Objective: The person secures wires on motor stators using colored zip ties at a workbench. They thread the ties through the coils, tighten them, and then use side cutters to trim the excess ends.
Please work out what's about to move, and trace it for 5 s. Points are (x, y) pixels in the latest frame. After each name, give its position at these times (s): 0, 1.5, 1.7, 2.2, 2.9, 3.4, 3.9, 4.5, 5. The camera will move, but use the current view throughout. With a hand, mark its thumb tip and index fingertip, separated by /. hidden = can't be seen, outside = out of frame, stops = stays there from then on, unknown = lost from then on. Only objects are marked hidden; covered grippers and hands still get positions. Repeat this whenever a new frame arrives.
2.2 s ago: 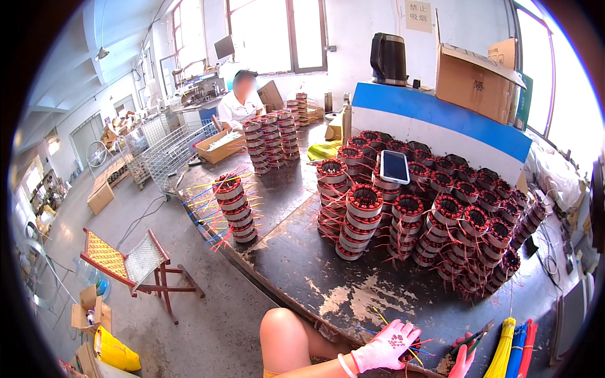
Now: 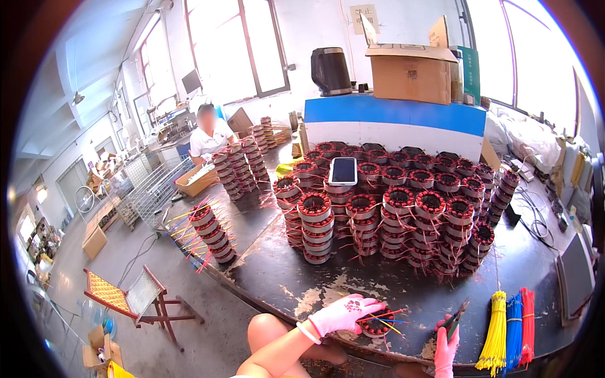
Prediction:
stator with colored lead wires: (375, 322) (355, 326) stops
left hand: (356, 334)/(384, 304) (387, 349)/(409, 321) stops

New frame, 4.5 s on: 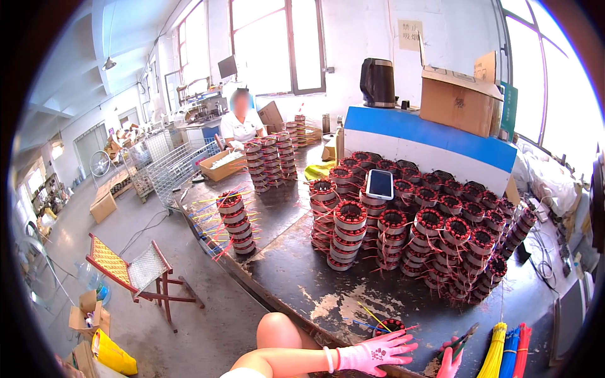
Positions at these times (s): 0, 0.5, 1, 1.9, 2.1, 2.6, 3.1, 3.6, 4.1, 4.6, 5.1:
stator with colored lead wires: (389, 334) (389, 334) (392, 336) (393, 338) (393, 338) (392, 338) (390, 338) (392, 335) (398, 329) (413, 311) (411, 303)
green-handled side cutters: (460, 343) (460, 343) (458, 343) (459, 343) (460, 342) (460, 342) (461, 342) (461, 342) (461, 348) (423, 357) (407, 352)
left hand: (381, 376)/(413, 357) (387, 358)/(411, 325) (374, 350)/(400, 320) (377, 352)/(400, 320) (380, 352)/(400, 320) (381, 351)/(400, 319) (381, 351)/(401, 319) (383, 351)/(400, 316) (391, 349)/(401, 322) (367, 340)/(393, 309) (364, 335)/(392, 308)
right hand: (446, 348)/(453, 340) (446, 347)/(454, 340) (445, 347)/(453, 339) (445, 349)/(454, 342) (445, 348)/(455, 340) (445, 348)/(454, 340) (447, 347)/(454, 339) (448, 346)/(453, 339) (448, 349)/(455, 339) (420, 362)/(406, 365) (405, 355)/(389, 362)

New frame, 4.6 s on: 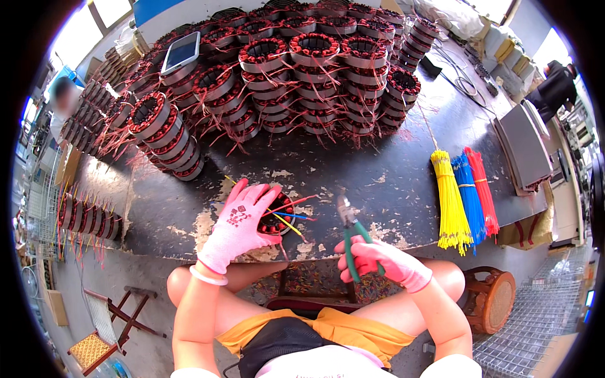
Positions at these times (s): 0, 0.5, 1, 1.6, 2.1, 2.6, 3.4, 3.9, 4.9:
stator with colored lead wires: (270, 215) (270, 210) (270, 210) (267, 206) (266, 204) (263, 207) (256, 208) (257, 207) (198, 225)
green-handled side cutters: (354, 232) (329, 229) (326, 224) (329, 226) (326, 219) (325, 231) (325, 232) (315, 222) (395, 164)
left hand: (274, 239)/(278, 187) (267, 237)/(276, 187) (266, 236)/(277, 185) (269, 232)/(262, 181) (268, 230)/(263, 179) (274, 228)/(256, 182) (277, 222)/(238, 192) (278, 222)/(239, 191) (223, 231)/(194, 210)
right hand: (354, 243)/(340, 248) (328, 240)/(318, 250) (326, 229)/(320, 244) (331, 232)/(324, 247) (327, 218)/(324, 238) (329, 231)/(319, 251) (329, 228)/(319, 251) (314, 219)/(310, 242) (391, 158)/(385, 150)

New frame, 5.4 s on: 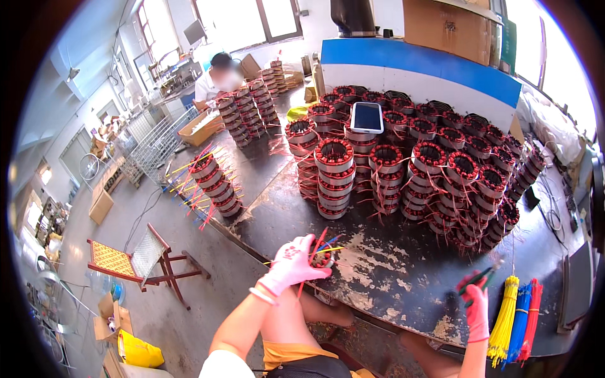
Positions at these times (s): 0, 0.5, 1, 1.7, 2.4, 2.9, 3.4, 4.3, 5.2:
stator with colored lead wires: (318, 256) (193, 146) (204, 151) (203, 152) (204, 153) (204, 155) (206, 155) (207, 154) (208, 149)
green-handled side cutters: (478, 279) (393, 250) stops
stack of stators with colored leads: (216, 187) (216, 187) (216, 187) (216, 187) (216, 187) (216, 187) (216, 187) (228, 181) (227, 171)
left hand: (327, 273)/(309, 234) (204, 158)/(191, 130) (209, 158)/(207, 136) (211, 158)/(209, 139) (208, 158)/(206, 138) (211, 158)/(205, 139) (209, 154)/(202, 137) (251, 199)/(224, 203) (244, 192)/(225, 189)
right hand: (466, 288)/(469, 273) (389, 265)/(404, 240) (396, 283)/(404, 265) (379, 289)/(384, 272) (371, 294)/(375, 277) unknown

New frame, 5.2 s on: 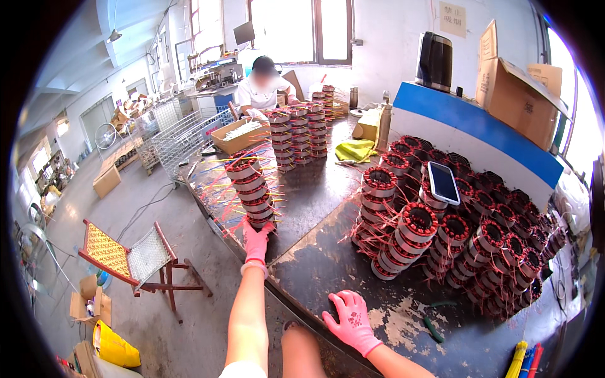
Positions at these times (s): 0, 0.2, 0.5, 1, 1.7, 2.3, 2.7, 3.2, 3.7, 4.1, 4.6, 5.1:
stator with colored lead wires: (242, 166) (239, 156) (247, 150) (240, 147) (251, 126) (261, 126) (251, 124) hidden hidden hidden hidden hidden
stack of stators with colored leads: (253, 195) (249, 185) (256, 179) (248, 172) (257, 150) stops
left hand: (270, 224)/(247, 215) (264, 211)/(245, 201) (274, 207)/(248, 201) (266, 200)/(245, 187) (265, 182)/(261, 168) (271, 179)/(264, 164) (250, 192)/(238, 187) (366, 305)/(363, 279) (391, 321)/(393, 304) (400, 334)/(403, 315) (397, 336)/(400, 318) (393, 337)/(398, 320)
right hand: (325, 315)/(333, 297) (325, 320)/(332, 300) (329, 322)/(336, 302) (325, 323)/(331, 303) (327, 327)/(334, 306) (331, 330)/(337, 307) (325, 323)/(331, 302) (354, 331)/(360, 317) (473, 351)/(473, 345) (465, 346)/(466, 338) (479, 305)/(480, 296) (522, 289)/(524, 286)

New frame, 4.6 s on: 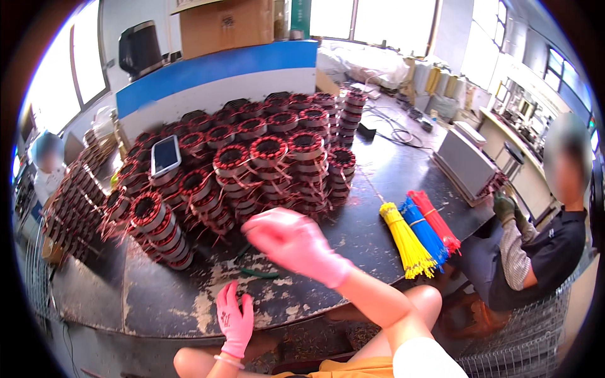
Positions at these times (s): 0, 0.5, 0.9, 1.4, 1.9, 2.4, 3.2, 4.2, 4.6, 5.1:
stator with bare copper leads: (341, 159) (339, 163) (309, 289) (295, 304) (302, 304) stops
single yellow wire: hidden hidden hidden hidden hidden (262, 296) (267, 308) (259, 310) stops
left hand: (244, 299)/(232, 283) (243, 302)/(232, 286) (294, 320)/(294, 299) (298, 324)/(299, 310) (308, 323)/(307, 307) (318, 326)/(320, 312) (285, 303)/(290, 294) (300, 306)/(302, 297) (307, 305)/(305, 299) (307, 306)/(305, 302)
right hand: (253, 233)/(248, 224) (339, 169)/(341, 165) (324, 298)/(317, 291) (417, 268)/(429, 267) (429, 264)/(432, 264) (347, 318)/(345, 309) (315, 306)/(314, 304) (315, 297)/(311, 294) (311, 292)/(309, 292) (314, 308)/(311, 307)

